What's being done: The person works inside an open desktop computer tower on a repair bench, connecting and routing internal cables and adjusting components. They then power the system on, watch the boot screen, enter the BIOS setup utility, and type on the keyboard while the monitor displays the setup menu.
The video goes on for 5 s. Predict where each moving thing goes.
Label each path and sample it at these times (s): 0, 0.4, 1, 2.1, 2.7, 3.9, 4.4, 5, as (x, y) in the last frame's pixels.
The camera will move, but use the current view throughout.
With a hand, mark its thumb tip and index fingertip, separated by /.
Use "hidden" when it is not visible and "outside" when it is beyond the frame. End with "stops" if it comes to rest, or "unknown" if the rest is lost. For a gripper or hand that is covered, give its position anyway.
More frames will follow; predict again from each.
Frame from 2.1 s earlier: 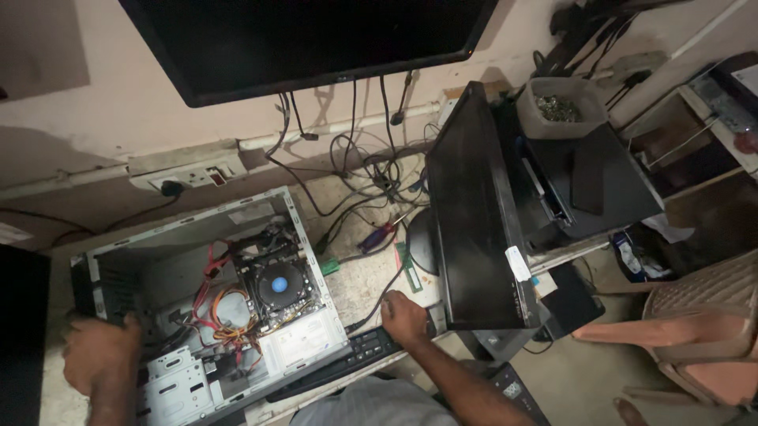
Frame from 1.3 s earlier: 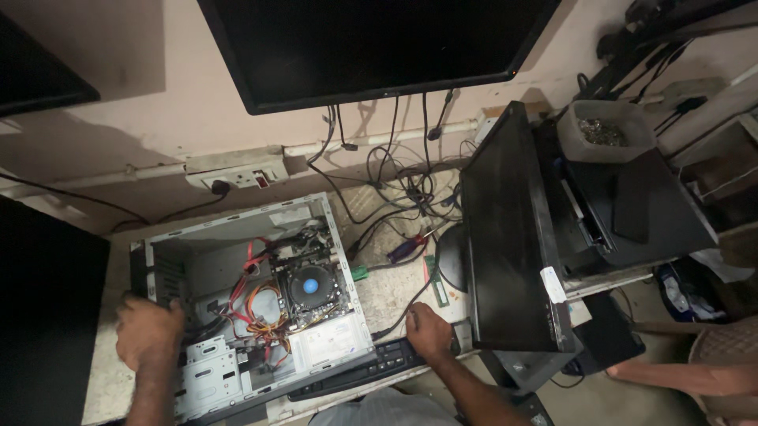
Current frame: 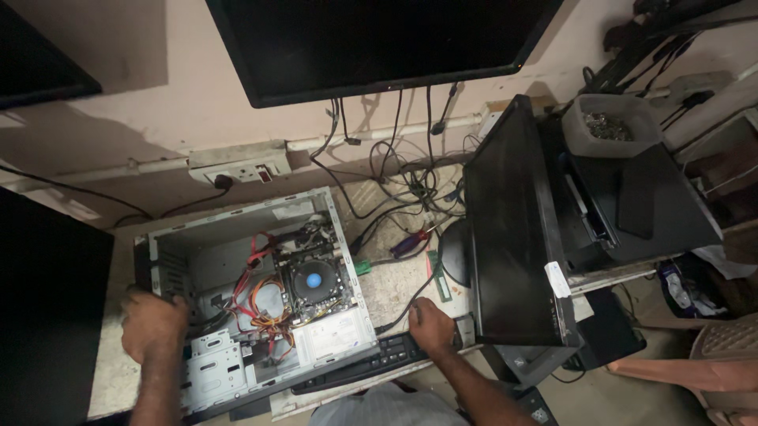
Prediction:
left hand: (179, 300)/(140, 300) (179, 301)/(139, 300) (179, 300)/(141, 302) (186, 302)/(141, 277) (199, 302)/(167, 267) (200, 296)/(165, 268) (196, 299)/(164, 267) (186, 303)/(165, 267)
right hand: (410, 308)/(415, 302) (410, 310)/(415, 303) (410, 310)/(415, 304) (348, 298)/(356, 271) (337, 310)/(349, 266) stops

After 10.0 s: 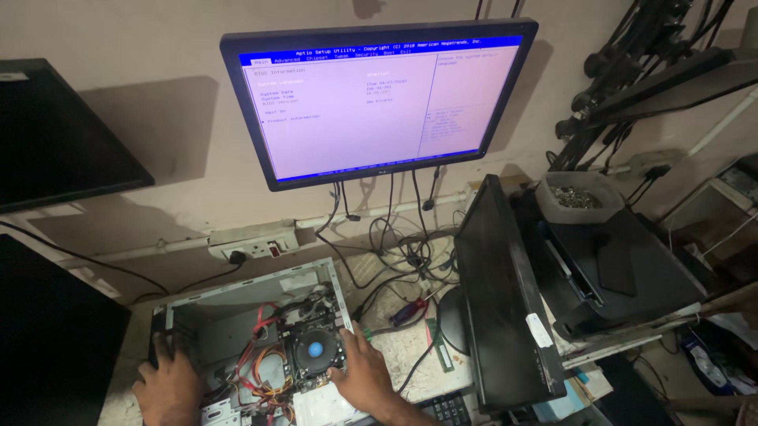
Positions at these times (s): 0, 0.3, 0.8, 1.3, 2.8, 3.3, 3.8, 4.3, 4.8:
left hand: (197, 370)/(175, 336) (189, 371)/(175, 333) (200, 377)/(174, 335) (183, 365)/(175, 336) (187, 325)/(176, 310) (184, 354)/(175, 344) (187, 368)/(177, 333) (192, 369)/(176, 332) (192, 370)/(178, 339)

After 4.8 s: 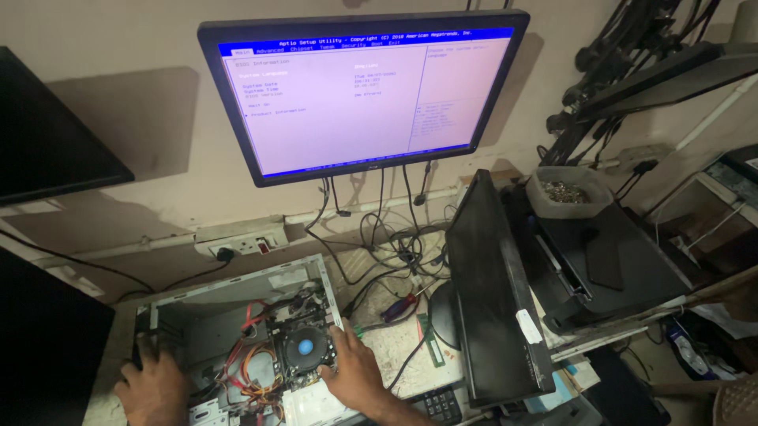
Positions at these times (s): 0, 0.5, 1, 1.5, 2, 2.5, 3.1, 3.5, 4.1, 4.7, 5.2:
left hand: (175, 370)/(161, 339) (174, 372)/(162, 338) (168, 370)/(162, 343) (164, 372)/(158, 341) (166, 372)/(159, 341) (165, 368)/(157, 336) (166, 371)/(156, 339) (162, 369)/(151, 335) (174, 380)/(162, 356) (155, 350)/(146, 326) (164, 344)/(148, 316)
right hand: (322, 371)/(336, 326) (321, 370)/(336, 325) (319, 371)/(334, 327) (321, 368)/(335, 327) (320, 368)/(334, 327) (321, 365)/(334, 326) (327, 366)/(338, 326) (326, 364)/(337, 326) (324, 371)/(336, 331) (333, 323)/(331, 307) (320, 360)/(334, 319)

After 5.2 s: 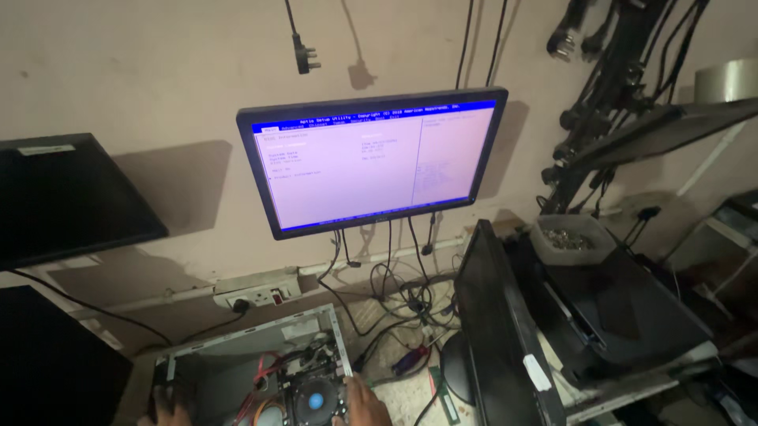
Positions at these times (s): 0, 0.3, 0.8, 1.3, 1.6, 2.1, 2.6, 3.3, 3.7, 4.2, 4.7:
left hand: (181, 395)/(169, 366) (178, 400)/(163, 367) outside outside outside outside outside outside outside outside outside
right hand: (332, 413)/(346, 369) (324, 423)/(338, 376) outside/(319, 415) outside outside outside outside outside outside outside outside

